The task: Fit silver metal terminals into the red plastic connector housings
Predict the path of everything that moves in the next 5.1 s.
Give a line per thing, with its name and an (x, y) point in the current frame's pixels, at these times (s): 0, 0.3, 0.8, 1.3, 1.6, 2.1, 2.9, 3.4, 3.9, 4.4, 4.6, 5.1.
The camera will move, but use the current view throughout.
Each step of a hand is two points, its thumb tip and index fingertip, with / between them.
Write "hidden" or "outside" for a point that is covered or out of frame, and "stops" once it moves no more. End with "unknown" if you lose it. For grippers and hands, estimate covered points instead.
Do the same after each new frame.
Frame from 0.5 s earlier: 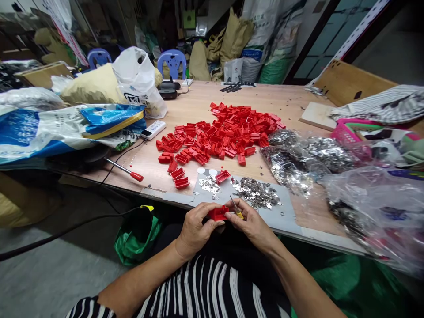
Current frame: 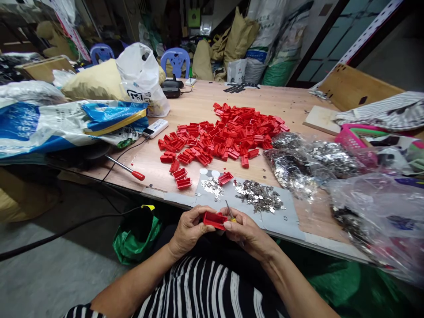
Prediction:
red plastic connector housing: (215, 220) (198, 206) (187, 201) (199, 202) (205, 205) (206, 205) (209, 205) (209, 206) (209, 208) (202, 201) (204, 202) (207, 206)
small yellow-handled screwdriver: (232, 216) (228, 203) (201, 190) (217, 201) (218, 211) (219, 211) (226, 210) (224, 215) (228, 207) (219, 209) (222, 210) (225, 214)
left hand: (215, 225)/(215, 213) (198, 210)/(198, 197) (190, 204)/(188, 191) (199, 200)/(200, 189) (205, 200)/(207, 189) (208, 202)/(209, 189) (215, 214)/(212, 197) (214, 211)/(214, 192) (214, 215)/(213, 196) (208, 209)/(209, 193) (210, 211)/(210, 191) (211, 209)/(213, 194)
right hand: (224, 222)/(221, 218) (216, 204)/(215, 203) (201, 193)/(200, 193) (208, 201)/(210, 206) (215, 209)/(214, 212) (217, 213)/(210, 212) (218, 209)/(219, 210) (220, 216)/(215, 216) (225, 212)/(219, 205) (217, 210)/(212, 206) (216, 211)/(209, 205) (218, 215)/(213, 216)

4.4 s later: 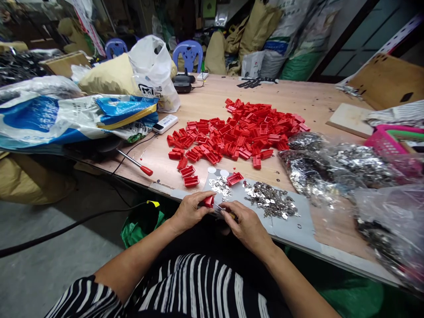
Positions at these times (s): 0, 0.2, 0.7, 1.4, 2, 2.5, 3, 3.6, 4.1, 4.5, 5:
red plastic connector housing: (209, 201) (211, 202) (215, 207) (217, 209) (210, 203) (209, 202) (210, 205) (209, 200) (215, 207) (218, 211) (187, 173)
small yellow-handled screwdriver: (227, 210) (229, 212) (233, 216) (234, 216) (223, 212) (221, 211) (221, 212) (230, 208) (230, 208) (231, 209) (228, 200)
left hand: (215, 210)/(217, 193) (218, 212)/(218, 192) (218, 211)/(221, 195) (221, 214)/(221, 196) (215, 210)/(218, 198) (215, 211)/(219, 198) (215, 212)/(218, 200) (213, 199)/(210, 195) (211, 198)/(216, 201) (213, 201)/(219, 204) (203, 195)/(206, 194)
right hand: (224, 212)/(219, 206) (223, 213)/(216, 206) (225, 218)/(220, 218) (227, 218)/(222, 212) (225, 213)/(218, 209) (225, 213)/(218, 210) (224, 213)/(217, 212) (231, 211)/(224, 205) (226, 213)/(218, 199) (230, 205)/(222, 208) (233, 200)/(225, 200)

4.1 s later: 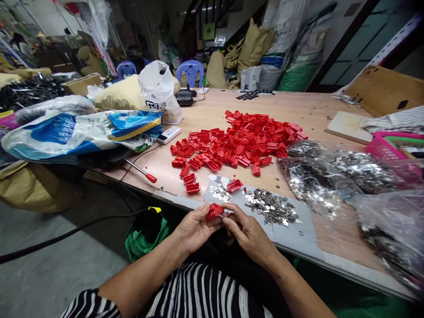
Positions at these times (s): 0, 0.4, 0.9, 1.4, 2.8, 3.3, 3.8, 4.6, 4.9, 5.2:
red plastic connector housing: (215, 212) (218, 216) (188, 180) hidden hidden hidden hidden hidden hidden hidden
red plastic connector housing: (234, 185) (234, 185) (234, 185) (234, 185) (231, 179) (228, 188) (214, 201) (211, 202) (209, 201) (211, 204)
small yellow-handled screwdriver: (229, 213) (230, 214) (228, 206) (228, 207) hidden hidden hidden (230, 177) (228, 175) (232, 178)
left hand: (211, 204)/(216, 206) (213, 206)/(218, 209) (204, 201)/(207, 200) (193, 181)/(185, 168) (207, 196)/(204, 183) (223, 203)/(218, 183) (217, 203)/(215, 197) (213, 202)/(213, 196) (210, 201)/(209, 191) (214, 202)/(212, 193)
right hand: (225, 217)/(218, 205) (228, 210)/(221, 213) (232, 205)/(225, 206) (230, 208)/(224, 209) (239, 187)/(237, 177) (234, 194)/(233, 195) (233, 177)/(230, 177) (229, 177)/(227, 176) (227, 177)/(227, 177) (232, 181)/(230, 178)

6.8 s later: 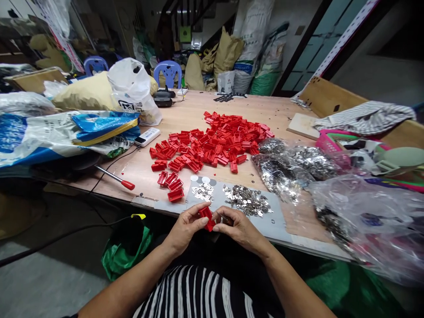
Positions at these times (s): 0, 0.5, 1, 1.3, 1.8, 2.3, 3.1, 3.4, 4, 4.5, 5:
red plastic connector housing: (207, 218) (201, 214) (202, 213) (199, 210) (201, 213) (200, 216) (200, 211) stops
small yellow-handled screwdriver: (224, 220) (229, 187) (230, 184) (229, 185) (218, 213) (217, 216) (210, 219) (210, 219) (209, 219) (213, 217) (210, 214)
left hand: (208, 218)/(210, 202) (203, 215)/(203, 200) (203, 215)/(201, 200) (204, 216)/(200, 204) (206, 219)/(205, 204) (205, 223)/(204, 207) (203, 217)/(207, 205) stops
right hand: (215, 223)/(215, 222) (228, 189)/(229, 190) (230, 188)/(228, 187) (227, 187)/(227, 186) (213, 212)/(212, 215) (214, 217)/(207, 218) (214, 219)/(209, 218) (213, 218)/(208, 219) (214, 219)/(209, 220) (211, 217)/(210, 220) (209, 218)/(205, 219)

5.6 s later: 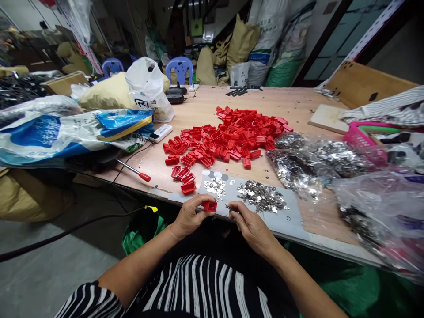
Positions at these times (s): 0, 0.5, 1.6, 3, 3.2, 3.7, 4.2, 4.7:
red plastic connector housing: (209, 206) (208, 203) (216, 212) (217, 212) (217, 209) (206, 203) (202, 200) (210, 207)
small yellow-handled screwdriver: (231, 208) (229, 213) (229, 212) (231, 214) (231, 212) (235, 181) (234, 186) (236, 200)
left hand: (214, 212)/(215, 201) (213, 208)/(212, 196) (211, 204)/(215, 206) (214, 205)/(211, 209) (214, 205)/(209, 211) (211, 211)/(205, 195) (209, 207)/(196, 196) (216, 215)/(205, 201)
right hand: (233, 212)/(227, 209) (226, 212)/(218, 197) (227, 212)/(216, 203) (220, 215)/(217, 206) (223, 211)/(220, 199) (234, 181)/(235, 180) (228, 187)/(229, 187) (230, 200)/(230, 201)

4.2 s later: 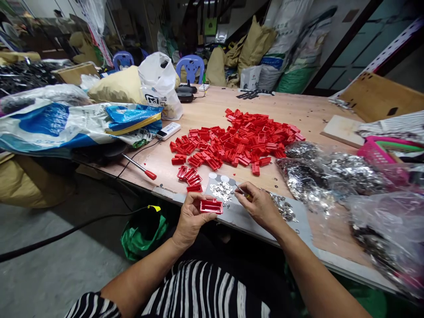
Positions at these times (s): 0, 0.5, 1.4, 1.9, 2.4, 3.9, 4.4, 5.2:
red plastic connector housing: (211, 206) (219, 214) (202, 189) stops
red plastic connector housing: hidden hidden hidden hidden (182, 159) (226, 212) (227, 217) (228, 218)
small yellow-handled screwdriver: (243, 193) (245, 208) (248, 216) stops
left hand: (218, 214)/(204, 200) (225, 223)/(213, 207) (205, 191)/(198, 177) (175, 160)/(176, 154) (181, 162)/(183, 161) (225, 216)/(230, 206) (225, 221)/(234, 212) (227, 222)/(233, 212)
right hand: (237, 193)/(237, 193) (238, 207)/(238, 209) (236, 213)/(238, 215) (236, 214)/(237, 217) (236, 216)/(237, 218) (241, 213)/(238, 214) stops

